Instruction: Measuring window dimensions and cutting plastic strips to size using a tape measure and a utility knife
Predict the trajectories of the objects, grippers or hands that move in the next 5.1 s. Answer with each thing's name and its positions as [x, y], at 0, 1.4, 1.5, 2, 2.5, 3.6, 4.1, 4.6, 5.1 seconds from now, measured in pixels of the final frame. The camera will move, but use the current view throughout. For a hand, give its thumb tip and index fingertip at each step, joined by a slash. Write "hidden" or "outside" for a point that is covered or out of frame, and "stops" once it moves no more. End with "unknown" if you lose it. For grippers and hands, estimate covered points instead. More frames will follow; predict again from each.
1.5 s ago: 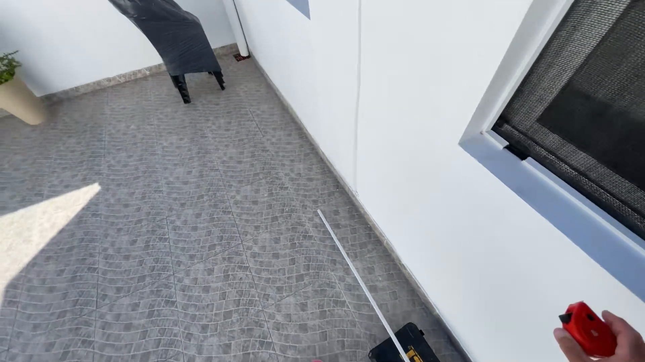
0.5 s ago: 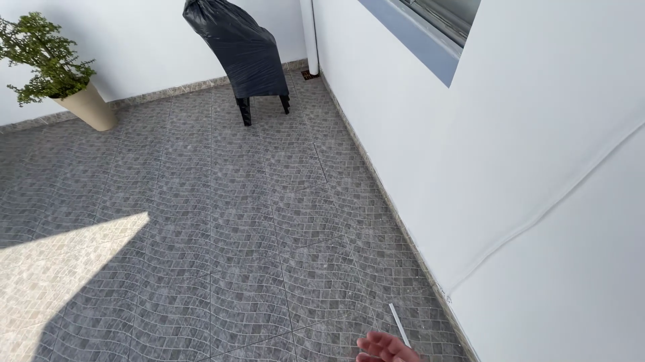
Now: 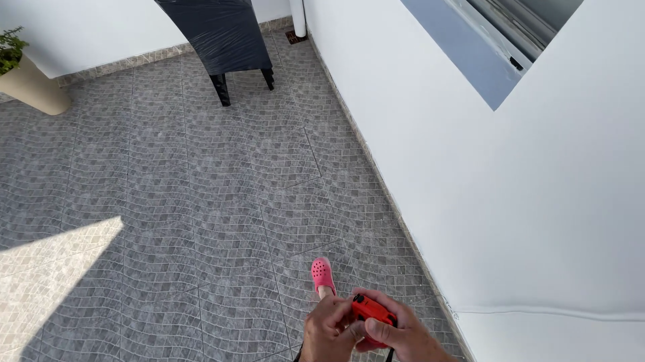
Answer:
red tape measure: [372, 315] [329, 0] outside outside outside outside outside outside outside
left hand: [372, 326]/[364, 310] outside outside outside outside outside outside outside outside
right hand: [369, 324]/[353, 298] outside/[329, 8] outside outside outside outside outside outside outside

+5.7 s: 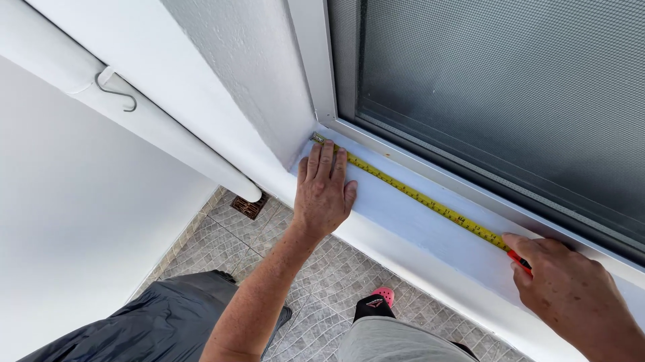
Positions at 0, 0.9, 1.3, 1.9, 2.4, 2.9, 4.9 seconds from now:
red tape measure: [519, 261] [518, 260] [515, 255] [511, 251] [515, 252] [603, 299] outside
left hand: [357, 180]/[342, 149] [361, 183]/[340, 145] [361, 183]/[342, 143] [360, 183]/[340, 142] [358, 181]/[335, 137] [353, 182]/[334, 139] unknown
right hand: [521, 267]/[509, 238] [520, 266]/[512, 235] [521, 267]/[511, 235] [520, 261]/[508, 232] [517, 264]/[515, 236] [601, 311]/[610, 281] outside

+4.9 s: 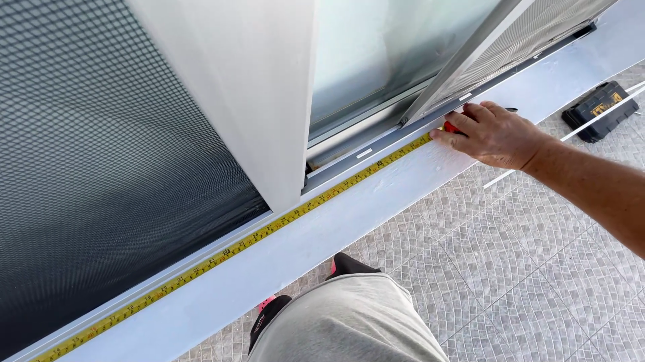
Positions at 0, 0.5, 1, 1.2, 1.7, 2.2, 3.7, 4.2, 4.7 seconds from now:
red tape measure: [453, 126] [448, 126] [442, 131] [437, 131] [442, 122] [480, 104] outside outside outside
right hand: [456, 135]/[432, 129] [459, 141]/[429, 130] [453, 139]/[432, 137] [449, 141]/[428, 138] [448, 140]/[428, 135] [486, 111]/[468, 108] outside outside outside

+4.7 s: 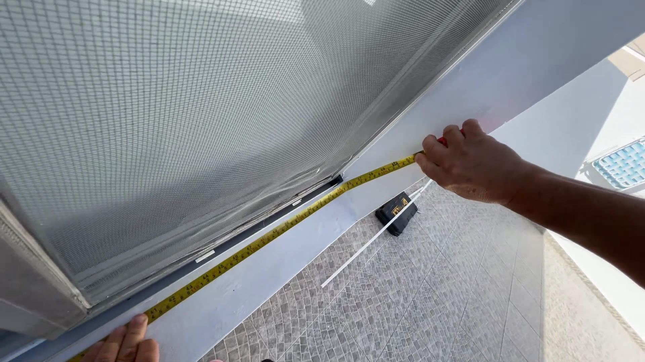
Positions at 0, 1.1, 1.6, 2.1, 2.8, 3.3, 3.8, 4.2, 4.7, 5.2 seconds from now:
red tape measure: [440, 145] [383, 158] [380, 166] [377, 174] [372, 175] [373, 175] [373, 175] [372, 175] [372, 175] [385, 178]
left hand: [152, 339]/[146, 348] [139, 337]/[146, 343] outside/[146, 342] outside/[148, 335] outside/[149, 330] outside/[151, 332] outside/[146, 329] outside/[147, 329] outside/[147, 332] outside/[145, 333]
right hand: [436, 156]/[435, 153] [375, 177]/[373, 170] [382, 183]/[376, 178] [379, 189]/[372, 185] [376, 189]/[366, 180] [376, 188]/[369, 180] [376, 187]/[366, 179] [377, 186]/[365, 178] [375, 190]/[362, 179] [379, 188]/[368, 176]

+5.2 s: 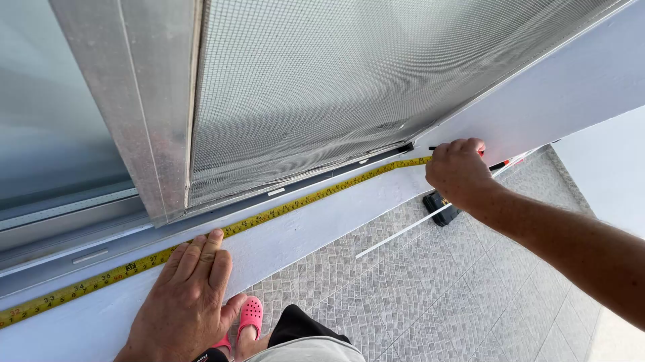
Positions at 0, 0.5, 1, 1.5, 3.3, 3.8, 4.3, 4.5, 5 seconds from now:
red tape measure: [474, 154] [444, 203] [470, 256] [537, 338] [571, 266] [547, 220] [520, 200] [496, 197] [450, 213]
left hand: [247, 301]/[221, 253] [241, 294]/[219, 250] [230, 269]/[221, 269] [461, 341]/[454, 358] [557, 262]/[552, 265] [532, 226]/[527, 227] [506, 209]/[501, 209] [481, 208]/[479, 205] [429, 224]/[426, 227]
right hand: [455, 167]/[445, 153] [440, 208]/[420, 185] [471, 263]/[466, 250] [535, 348]/[521, 326] [565, 282]/[550, 271] unknown

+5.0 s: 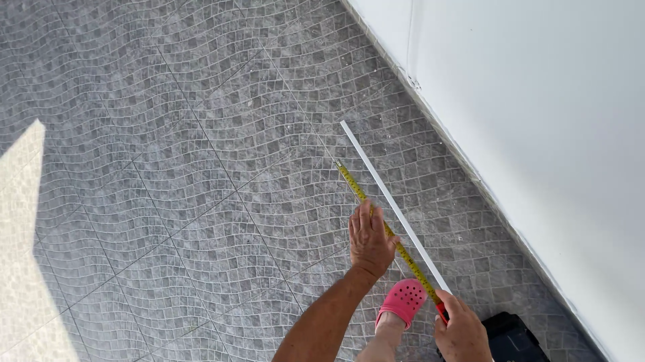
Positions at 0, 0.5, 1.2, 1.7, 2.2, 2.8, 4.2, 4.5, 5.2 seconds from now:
red tape measure: [442, 312] [423, 253] [404, 219] [398, 214] [399, 216] [411, 234] [487, 348] [486, 340] [482, 336]
long white plastic strip: [413, 236] [413, 236] [398, 214] [392, 210] [392, 213] [398, 226] [434, 289] [435, 286] [431, 284]
left hand: [400, 237]/[380, 208] [383, 185]/[373, 186] [368, 160]/[363, 169] [365, 158]/[364, 162] [364, 158]/[364, 161] [362, 158]/[357, 163] [360, 154]/[361, 157] [361, 154]/[363, 158] [362, 169]/[353, 161]
right hand: [440, 318]/[440, 290] [420, 258]/[421, 239] [402, 224]/[402, 210] [395, 219]/[396, 205] [396, 220]/[398, 206] [403, 229]/[409, 227] [487, 346]/[489, 341] [489, 344]/[482, 340] [487, 342]/[481, 338]

